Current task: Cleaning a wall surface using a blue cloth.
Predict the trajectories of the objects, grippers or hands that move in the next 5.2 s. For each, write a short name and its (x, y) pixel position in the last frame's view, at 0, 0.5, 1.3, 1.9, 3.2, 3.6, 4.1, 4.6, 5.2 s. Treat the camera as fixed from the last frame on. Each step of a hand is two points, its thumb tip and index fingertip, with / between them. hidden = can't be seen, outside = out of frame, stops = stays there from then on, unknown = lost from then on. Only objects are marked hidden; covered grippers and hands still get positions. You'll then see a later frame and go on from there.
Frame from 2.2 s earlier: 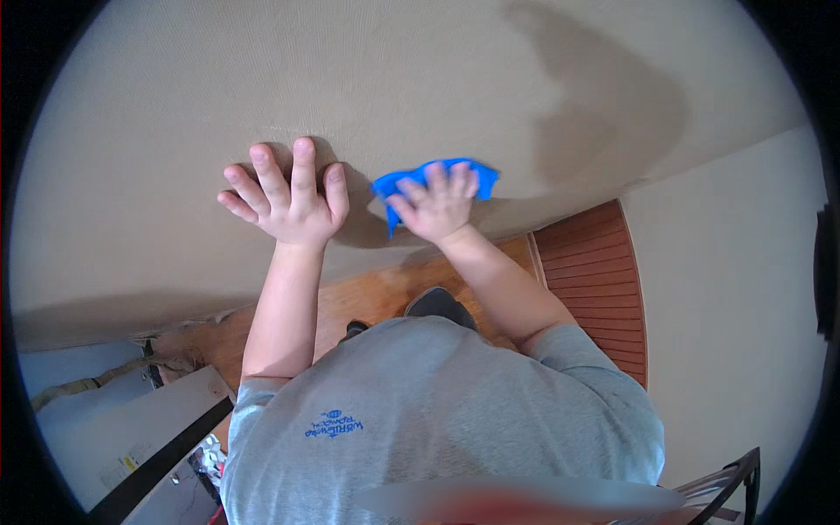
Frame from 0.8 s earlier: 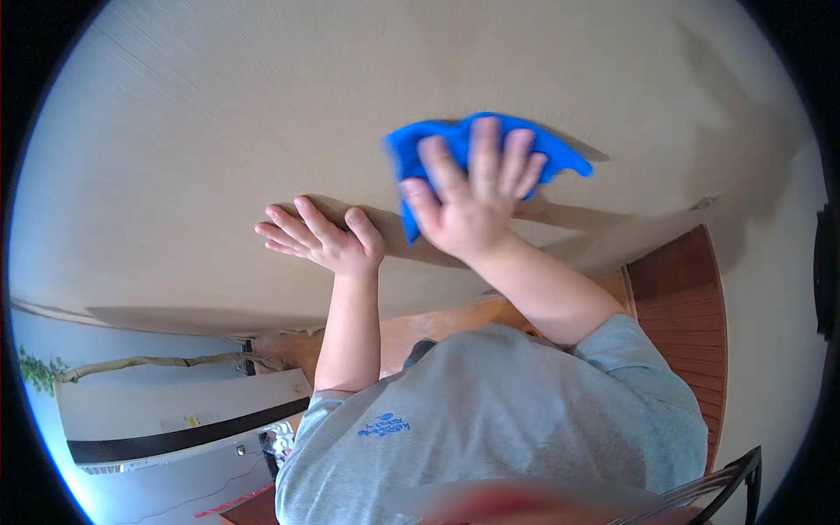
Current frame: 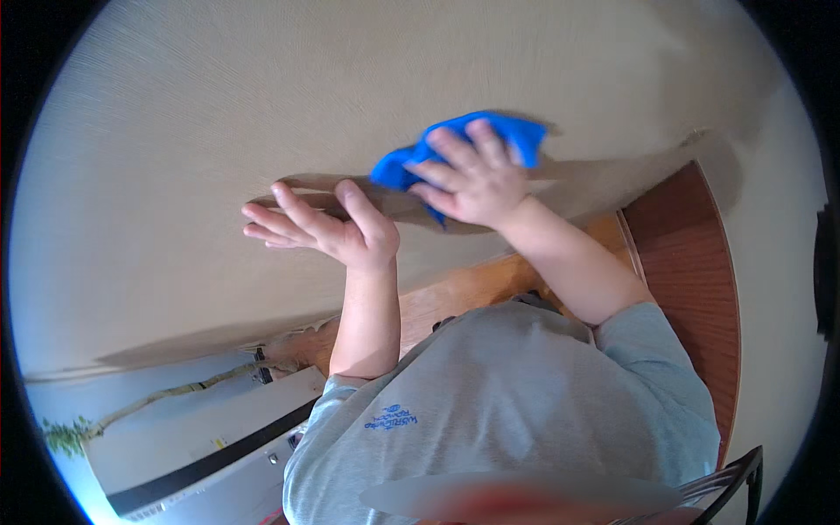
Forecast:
blue cloth: (457, 151) (510, 149) (462, 109) (414, 161) (419, 216) (412, 214) (425, 180) (457, 143) (483, 148)
left hand: (347, 189)/(278, 182) (356, 180)/(284, 182) (349, 202)/(287, 202) (343, 212)/(297, 206) (436, 193)/(371, 205) (428, 194)/(363, 207) (446, 152)/(366, 158) (482, 119)/(395, 115) (499, 129)/(436, 126)
right hand: (422, 184)/(414, 148) (469, 175)/(464, 148) (406, 143)/(410, 76) (374, 195)/(384, 136) (508, 155)/(521, 112) (508, 151)/(519, 109) (526, 148)/(520, 107) (559, 142)/(554, 103) (563, 137)/(556, 97)

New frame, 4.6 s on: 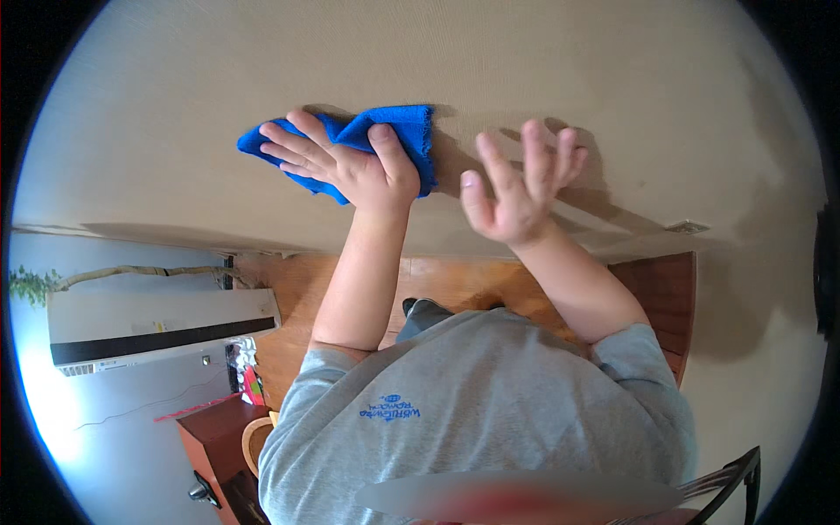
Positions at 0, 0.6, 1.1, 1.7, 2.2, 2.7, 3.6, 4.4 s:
blue cloth: (349, 150) (393, 157) (411, 168) (454, 160) (505, 182) (574, 160) (561, 130) (525, 179)
left hand: (390, 130)/(296, 115) (428, 141)/(344, 127) (481, 166)/(395, 143) (369, 191)/(349, 161) (371, 168)/(330, 128) (360, 149)/(306, 129) (433, 138)/(386, 99) (434, 144)/(395, 101)
right hand: (477, 175)/(476, 132) (491, 171)/(492, 126) (442, 231)/(449, 195) (413, 163)/(468, 120) (480, 182)/(506, 150) (508, 158)/(559, 130) (480, 135)/(512, 89) (480, 177)/(496, 148)

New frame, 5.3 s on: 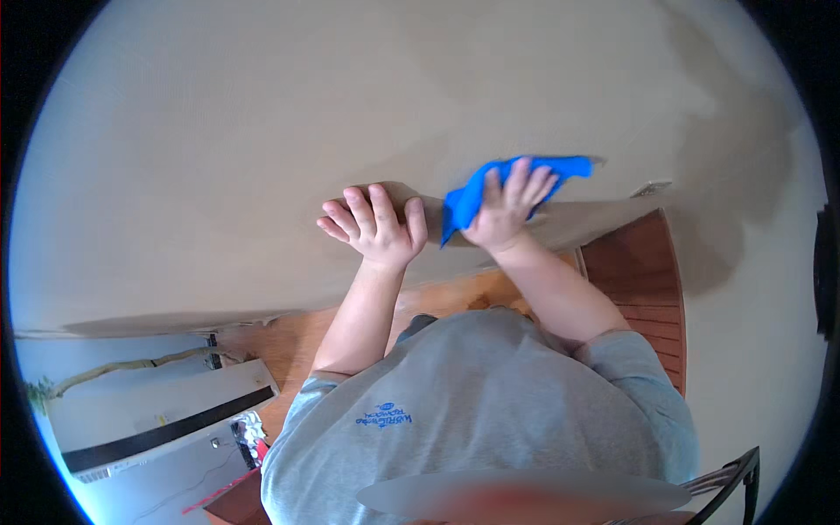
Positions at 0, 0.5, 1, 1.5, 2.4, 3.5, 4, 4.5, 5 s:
blue cloth: (505, 189) (548, 177) (606, 157) (630, 130) (601, 160) (666, 155) (662, 157) (581, 166) (579, 174)
left hand: (408, 208)/(369, 190) (427, 205)/(393, 177) (491, 189)/(444, 149) (507, 168)/(460, 135) (524, 169)/(494, 126) (587, 150)/(569, 105) (518, 167)/(471, 137) (500, 182)/(461, 153) (492, 193)/(468, 157)
right hand: (473, 201)/(488, 163) (511, 177)/(566, 149) (559, 170)/(605, 134) (578, 152)/(617, 101) (551, 181)/(584, 132) (627, 170)/(653, 132) (619, 168)/(650, 127) (526, 192)/(547, 147) (528, 193)/(572, 147)

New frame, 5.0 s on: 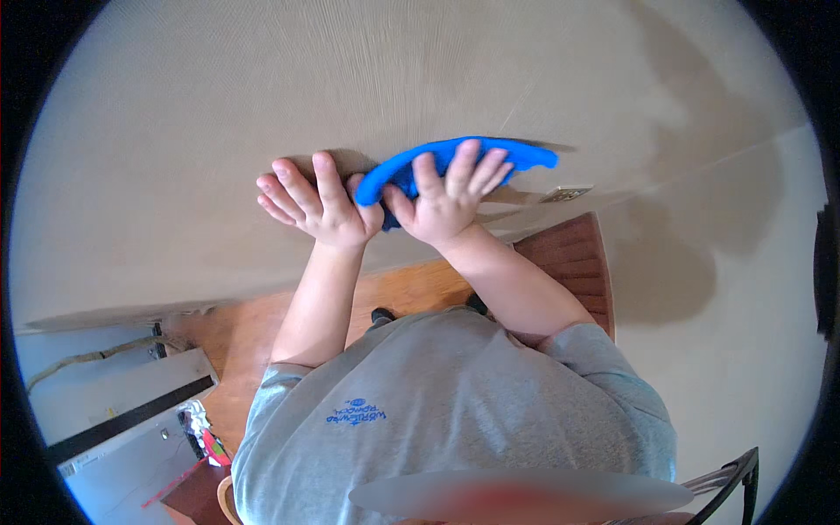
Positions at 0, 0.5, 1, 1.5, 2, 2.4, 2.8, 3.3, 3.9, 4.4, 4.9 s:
blue cloth: (450, 169) (474, 170) (455, 175) (461, 167) (509, 166) (556, 148) (572, 165) (612, 149) (643, 124) (671, 146) (681, 159)
left hand: (353, 184)/(313, 152) (464, 249)/(451, 217) (466, 203)/(434, 165) (448, 187)/(433, 158) (498, 186)/(496, 156) (535, 175)/(532, 135) (553, 187)/(558, 154) (593, 168)/(599, 135) (628, 152)/(635, 110) (654, 171)/(664, 135) (666, 182)/(677, 147)
right hand: (400, 185)/(437, 141) (442, 196)/(435, 168) (458, 203)/(471, 168) (461, 187)/(477, 159) (506, 182)/(543, 157) (558, 175)/(595, 141) (575, 185)/(597, 155) (611, 166)/(642, 142) (640, 152)/(672, 126) (668, 167)/(696, 147) (676, 178)/(702, 161)

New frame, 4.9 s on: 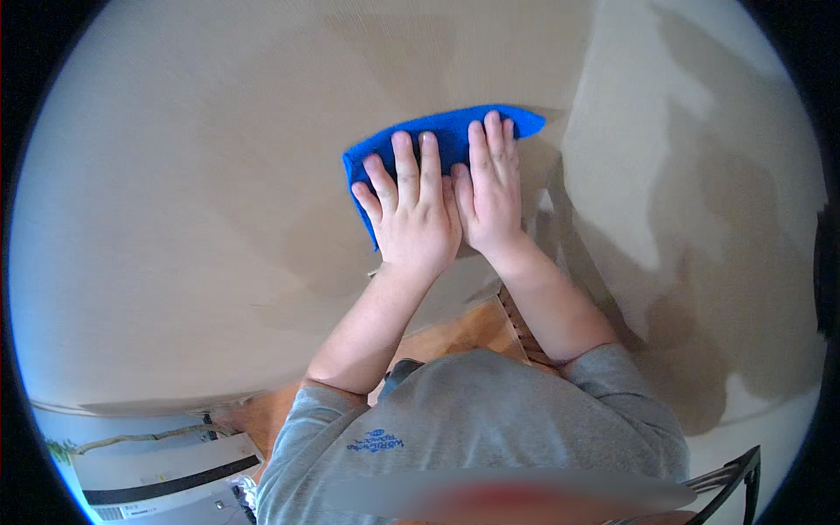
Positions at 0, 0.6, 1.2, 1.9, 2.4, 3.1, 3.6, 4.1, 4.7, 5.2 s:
blue cloth: (438, 152) (473, 161) (506, 115) (504, 119) (487, 130) (499, 138) (398, 166) (379, 177) (268, 66) (270, 78)
left hand: (444, 188)/(415, 147) (481, 182)/(468, 144) (516, 138)/(510, 99) (508, 160)/(499, 108) (488, 172)/(476, 122) (512, 162)/(506, 128) (399, 198)/(374, 166) (386, 204)/(348, 171) (289, 109)/(233, 74) (270, 96)/(251, 63)
right hand: (456, 175)/(470, 131) (491, 169)/(512, 131) (520, 129)/(545, 91) (518, 141)/(538, 98) (499, 147)/(517, 105) (514, 146)/(539, 113) (405, 181)/(413, 139) (392, 190)/(398, 143) (299, 85)/(293, 15) (298, 87)/(314, 24)

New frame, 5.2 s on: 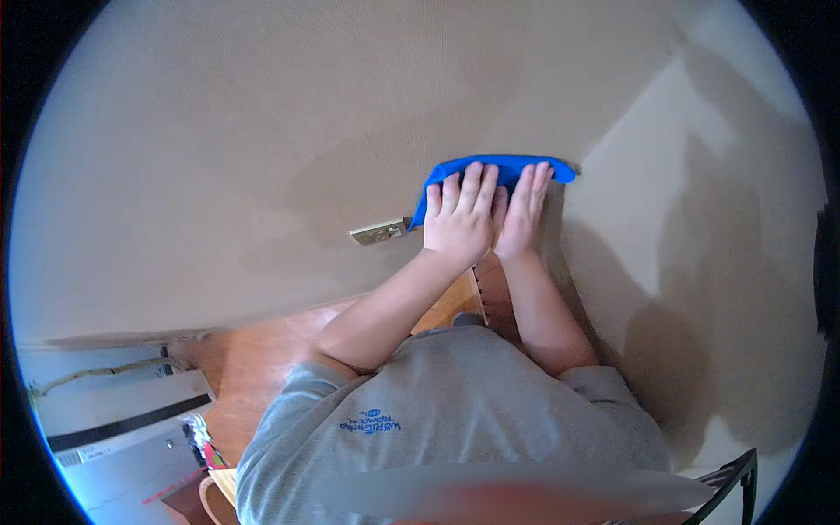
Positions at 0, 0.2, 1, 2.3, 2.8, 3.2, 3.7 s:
blue cloth: (492, 180) (537, 162) (515, 193) (504, 201) (513, 200) (513, 199) (507, 187)
left hand: (496, 201)/(489, 166) (541, 183)/(538, 156) (510, 211)/(508, 185) (496, 220)/(492, 199) (512, 215)/(512, 194) (510, 219)/(513, 198) (504, 208)/(505, 187)
right hand: (501, 188)/(532, 162) (543, 173)/(570, 154) (519, 197)/(538, 178) (501, 210)/(518, 190) (515, 204)/(535, 187) (513, 203)/(538, 187) (507, 194)/(532, 172)

